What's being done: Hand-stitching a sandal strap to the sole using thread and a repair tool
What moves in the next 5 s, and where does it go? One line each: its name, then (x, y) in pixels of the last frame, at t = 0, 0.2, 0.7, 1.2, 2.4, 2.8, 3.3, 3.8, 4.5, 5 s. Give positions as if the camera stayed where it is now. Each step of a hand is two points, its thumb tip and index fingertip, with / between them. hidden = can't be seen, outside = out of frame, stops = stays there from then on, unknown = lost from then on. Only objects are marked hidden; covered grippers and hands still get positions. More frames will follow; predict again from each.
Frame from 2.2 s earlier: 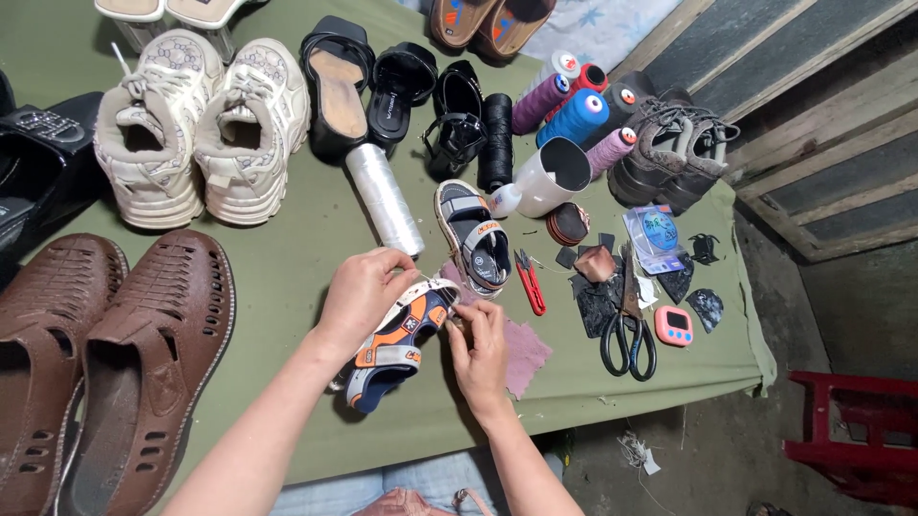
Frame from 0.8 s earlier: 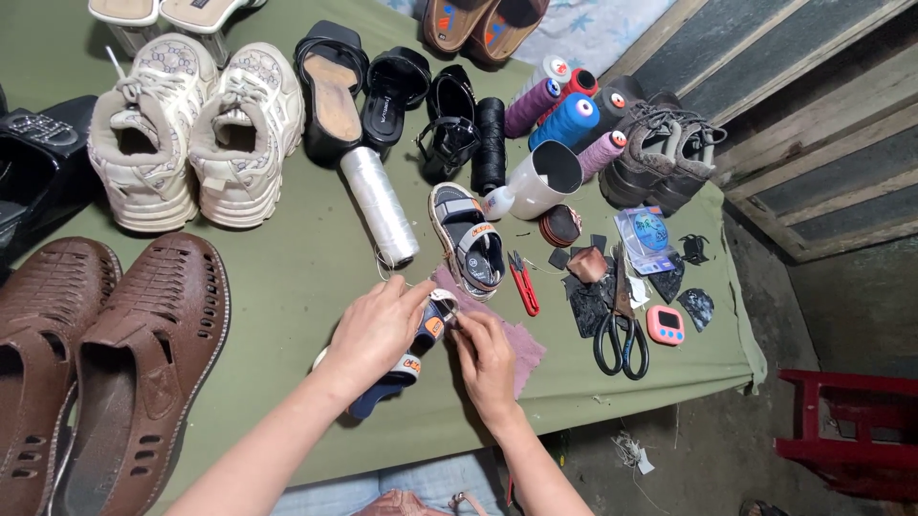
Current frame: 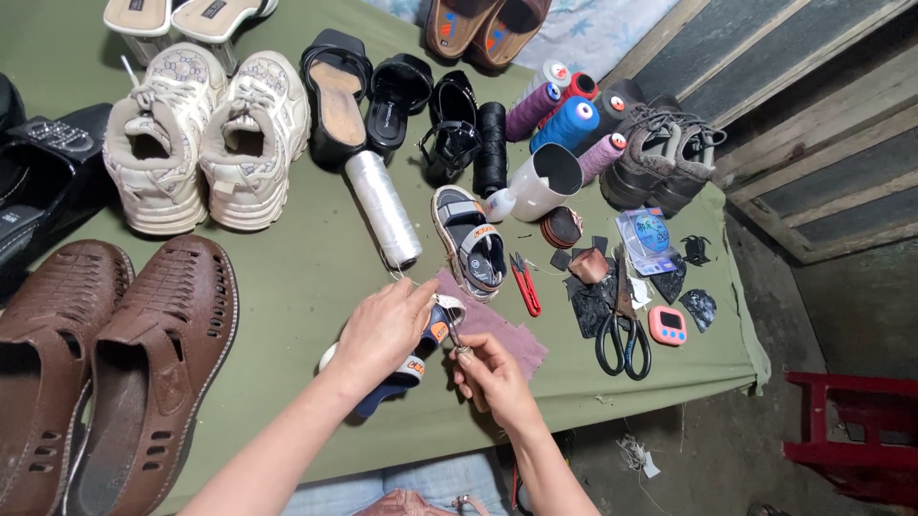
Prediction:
grey, navy and orange child's sandal: (400, 361) (399, 360) (410, 365) (411, 364) (416, 344) (416, 334) (424, 327) (421, 329) (400, 332) (398, 329)
wooden-handled stitching awl: (459, 345) (459, 339) (470, 364) (470, 370) (551, 320) stops
length of white stitching thread: (396, 274) (396, 274) (396, 274) (396, 274) (445, 274) (438, 273) (458, 254) (455, 258) (475, 252) (496, 297)
left hand: (428, 305)/(435, 281) (428, 304)/(435, 280) (434, 309)/(439, 299) (442, 310)/(424, 301) (422, 287)/(432, 265) (420, 279)/(428, 251) (422, 276)/(428, 248) (419, 275)/(427, 253) (423, 279)/(416, 277) (414, 271)/(416, 263)
right hand: (462, 356)/(458, 347) (463, 355)/(464, 339) (472, 371)/(467, 364) (467, 378)/(463, 369) (451, 282)/(446, 282) (446, 289)/(443, 290) (458, 263)/(455, 267) (471, 252)/(468, 263) (508, 255)/(514, 243) (483, 277)/(484, 258)

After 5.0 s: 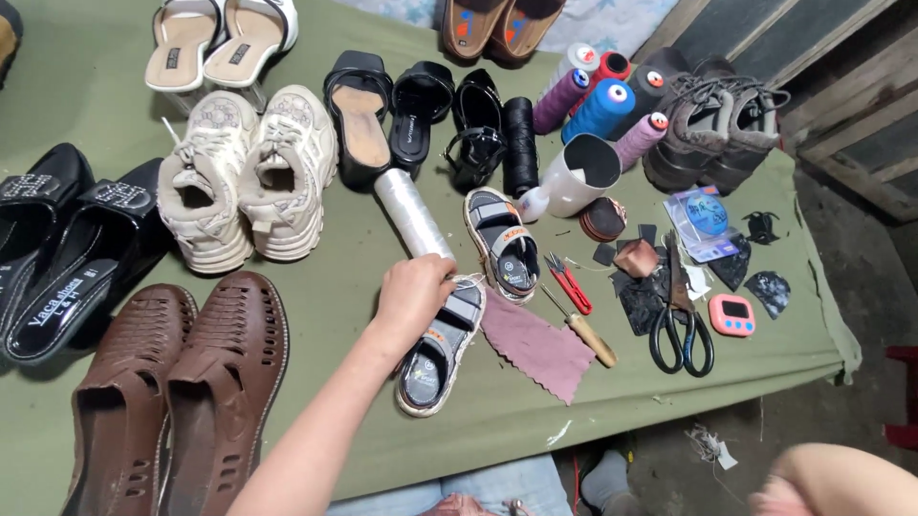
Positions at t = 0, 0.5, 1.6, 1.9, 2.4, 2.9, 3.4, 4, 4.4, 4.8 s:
grey, navy and orange child's sandal: (438, 347) (444, 346) (444, 346) (444, 346) (444, 346) (444, 346) (444, 346) (444, 346) (453, 353) (462, 350)
length of white stitching thread: (531, 315) (465, 277) (455, 259) (439, 247) (448, 249) (451, 248) (442, 243) (453, 272) (464, 277) (480, 275)
left hand: (450, 285)/(451, 276) (453, 279)/(459, 272) (452, 266)/(455, 257) (439, 252)/(440, 243) (445, 253)/(442, 244) (452, 260)/(447, 245) (440, 254)/(440, 235) (423, 272)/(437, 250) (436, 284)/(444, 251) (458, 291)/(478, 281)
right hand: (516, 294)/(515, 275) (481, 293)/(478, 271) (459, 255)/(463, 256) (443, 247)/(451, 248) (452, 248)/(456, 249) (453, 248)/(458, 249) (445, 263)/(445, 240) (463, 281)/(473, 277) (473, 272)/(482, 279) (485, 266)/(490, 275)

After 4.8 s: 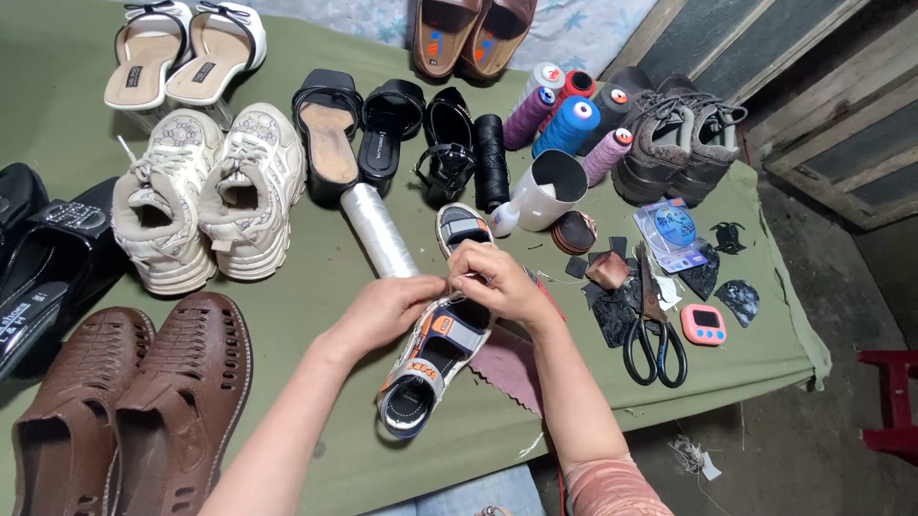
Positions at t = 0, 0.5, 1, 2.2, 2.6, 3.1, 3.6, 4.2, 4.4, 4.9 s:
grey, navy and orange child's sandal: (430, 364) (429, 371) (428, 365) (401, 351) (406, 374) (404, 381) (404, 372) (408, 382) (400, 381) (387, 381)
length of white stitching thread: (449, 288) (419, 295) (439, 287) (397, 277) (408, 297) (405, 301) (405, 296) (399, 304) (393, 297) (396, 295)
left hand: (428, 304)/(449, 294) (376, 279)/(363, 287) (425, 297)/(442, 284) (371, 239)/(370, 257) (398, 252)/(397, 270) (392, 251)/(392, 269) (391, 248)/(393, 268) (380, 245)/(383, 267) (382, 246)/(386, 269) (393, 250)/(393, 273)
right hand: (451, 279)/(458, 287) (454, 284)/(461, 294) (443, 277)/(451, 285) (418, 297)/(421, 274) (423, 318)/(425, 305) (418, 311)/(423, 308) (428, 313)/(428, 314) (420, 293)/(414, 296) (416, 296)/(412, 300) (413, 309)/(405, 310)

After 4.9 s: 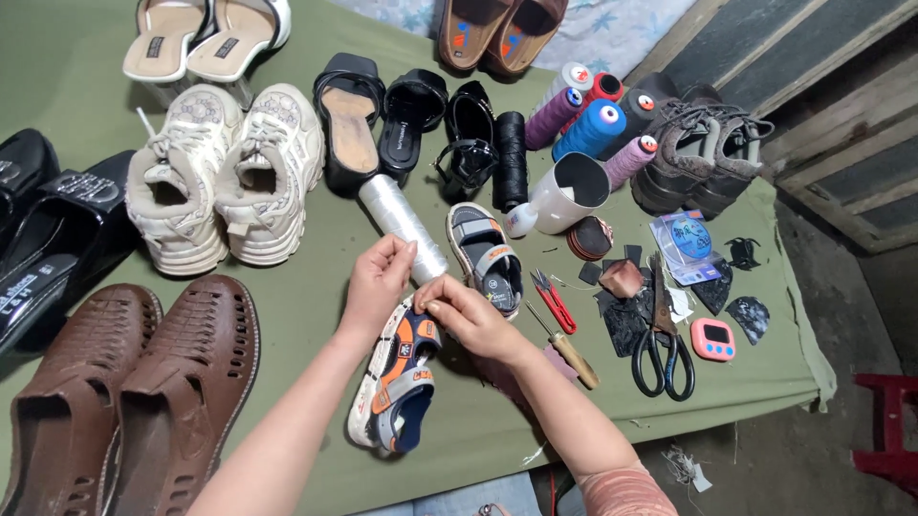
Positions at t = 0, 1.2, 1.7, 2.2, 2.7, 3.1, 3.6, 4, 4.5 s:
red thread snips: (554, 302) (574, 286) (447, 294) (415, 299) (409, 304) (414, 300) (490, 299) (544, 298) (604, 297)
length of white stitching thread: (412, 288) (412, 286) (416, 284) (410, 288) (409, 288) (394, 278) stops
left hand: (412, 242)/(409, 265) (415, 291)/(410, 291) (413, 283)/(408, 281) (412, 280)/(409, 277) (414, 275)/(411, 272) (396, 285)/(380, 290) (388, 273)/(386, 276) (387, 269)/(383, 269) outside/(625, 486)
right hand: (428, 304)/(420, 304) (578, 297)/(591, 269) (443, 310)/(447, 284) (416, 310)/(413, 292) (406, 313)/(404, 300) (413, 312)/(410, 295) (403, 304)/(405, 292) (397, 303)/(398, 293) (595, 298)/(601, 281)

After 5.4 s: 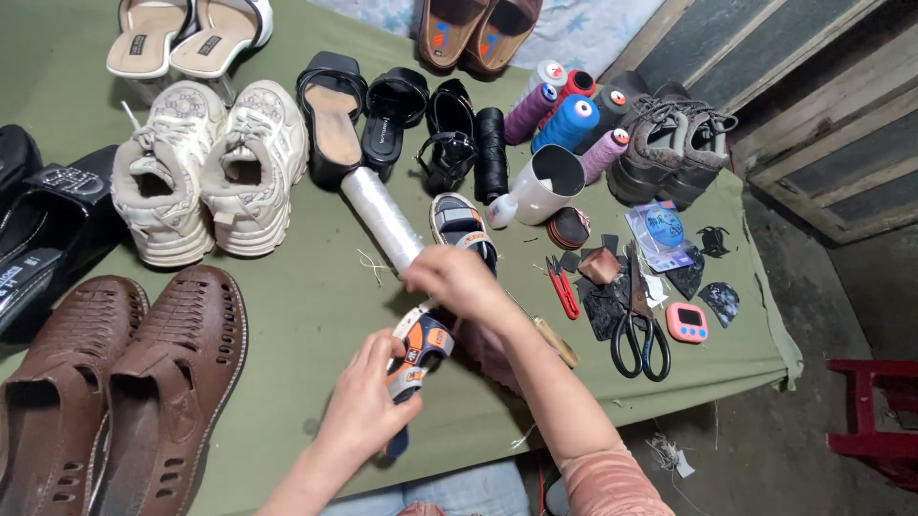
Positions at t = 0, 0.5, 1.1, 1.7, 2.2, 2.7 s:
grey, navy and orange child's sandal: (409, 365) (389, 348) (401, 383) (395, 387) (393, 384) (394, 367)
red thread snips: (562, 288) (560, 281) (538, 299) (477, 359) (463, 345) (555, 293)
left hand: (409, 399)/(399, 363) (409, 401)/(381, 346) (419, 318)/(448, 296) (458, 318)/(451, 317) (460, 310)/(456, 309) (449, 415)/(427, 327)
right hand: (406, 274)/(412, 288) (553, 293)/(581, 274) (540, 311)/(542, 290) (473, 371)/(473, 349) (453, 350)/(453, 334) (546, 296)/(572, 266)

